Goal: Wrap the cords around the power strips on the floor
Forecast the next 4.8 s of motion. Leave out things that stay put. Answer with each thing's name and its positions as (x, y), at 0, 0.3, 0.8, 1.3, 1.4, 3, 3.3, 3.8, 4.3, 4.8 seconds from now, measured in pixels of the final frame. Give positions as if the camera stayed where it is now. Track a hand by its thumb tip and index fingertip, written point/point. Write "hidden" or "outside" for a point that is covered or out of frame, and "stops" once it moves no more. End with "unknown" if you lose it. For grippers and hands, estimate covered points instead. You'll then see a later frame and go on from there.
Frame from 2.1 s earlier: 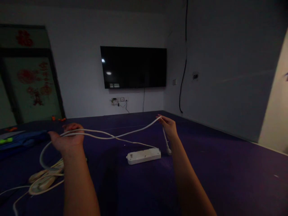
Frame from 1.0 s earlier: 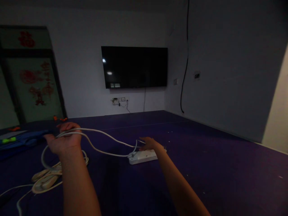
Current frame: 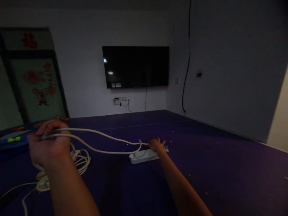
white power strip with blue sockets and cord: (146, 156) (146, 156) (146, 156) (161, 148) (170, 150) (170, 147) (170, 155) (167, 155) (155, 151) (151, 153)
left hand: (29, 134)/(32, 133) (21, 134)/(29, 133) (19, 132)/(26, 135) (31, 130)/(40, 131) (31, 130)/(39, 132) unknown
right hand: (147, 146)/(148, 143) (149, 147)/(148, 144) (155, 139)/(154, 137) (194, 121)/(185, 125) (212, 126)/(198, 126) (150, 115)/(155, 121) (151, 116)/(156, 121) (146, 121)/(148, 124) (140, 120)/(136, 123) (152, 110)/(142, 113)

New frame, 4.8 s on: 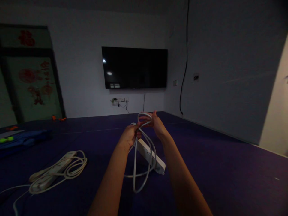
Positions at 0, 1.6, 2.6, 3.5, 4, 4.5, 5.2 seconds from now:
white power strip with blue sockets and cord: (148, 154) (132, 158) (137, 161) (136, 163) (138, 163) (137, 160) (134, 159)
left hand: (143, 121)/(141, 127) (110, 133)/(113, 131) (123, 159)/(125, 152) (134, 169)/(135, 160) (135, 168)/(136, 159) (130, 163)/(131, 158) (118, 157)/(121, 155)
right hand: (150, 111)/(140, 114) (140, 161)/(142, 143) (150, 164)/(147, 151) (151, 154)/(147, 150) (147, 156)/(144, 159) (148, 153)/(148, 161) (154, 164)/(153, 158)

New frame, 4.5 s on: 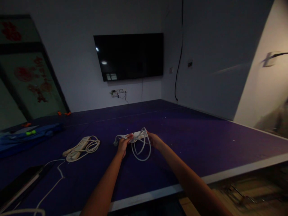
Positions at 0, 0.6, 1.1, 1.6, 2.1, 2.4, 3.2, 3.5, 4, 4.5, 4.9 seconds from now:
white power strip with blue sockets and cord: (137, 136) (135, 136) (132, 137) (132, 137) (131, 137) (131, 137) (133, 137) (129, 138) (128, 139) stops
left hand: (132, 138)/(132, 135) (123, 135)/(125, 134) (119, 134)/(120, 134) (121, 133)/(120, 134) (117, 133)/(118, 137) (116, 134)/(117, 140) (132, 133)/(134, 142) (151, 148)/(144, 133) (146, 145)/(141, 132) (146, 145)/(141, 132) (142, 143)/(141, 135)
right hand: (145, 131)/(145, 137) (149, 138)/(148, 135) (157, 132)/(160, 131) (155, 130)/(154, 130) (152, 134)/(153, 135) (152, 132)/(153, 133) (159, 125)/(158, 128) (152, 126)/(149, 129) (146, 134)/(145, 138) (151, 131)/(145, 133) (150, 149)/(136, 146)

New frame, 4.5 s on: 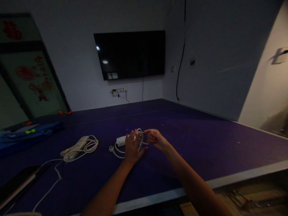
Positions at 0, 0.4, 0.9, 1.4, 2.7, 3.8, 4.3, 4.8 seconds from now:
white power strip with blue sockets and cord: (125, 140) (124, 140) (130, 138) (131, 138) (130, 138) (126, 139) stops
left hand: (145, 147)/(139, 133) (141, 144)/(139, 135) (128, 135)/(131, 132) (119, 134)/(122, 131) (119, 135)/(119, 132) (116, 135)/(113, 132) (115, 138)/(115, 137) (115, 138)/(115, 139)
right hand: (150, 132)/(144, 134) (149, 151)/(134, 148) (139, 137)/(136, 131) (139, 140)/(135, 136) (140, 144)/(136, 140) (127, 132)/(126, 129) (131, 155)/(121, 136) unknown

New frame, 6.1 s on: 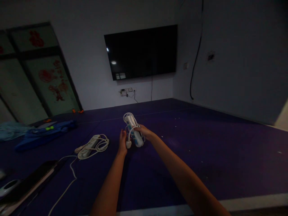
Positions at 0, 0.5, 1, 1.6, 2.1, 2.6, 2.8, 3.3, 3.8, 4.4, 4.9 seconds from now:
white power strip with blue sockets and cord: (135, 131) (134, 132) (133, 133) (126, 131) (117, 136) (119, 136) (119, 136) (118, 137) (118, 135) (119, 138) (119, 138)

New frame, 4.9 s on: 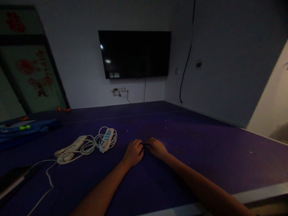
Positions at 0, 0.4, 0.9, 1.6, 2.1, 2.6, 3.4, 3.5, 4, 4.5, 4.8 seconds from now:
left hand: (143, 151)/(144, 149) (141, 149)/(140, 150) (141, 149)/(140, 150) (140, 147)/(139, 149) (140, 148)/(139, 151) (140, 147)/(139, 150) (138, 145)/(138, 147) (136, 144)/(136, 145) (121, 145)/(121, 143) (117, 148)/(113, 147) (119, 150)/(114, 149)

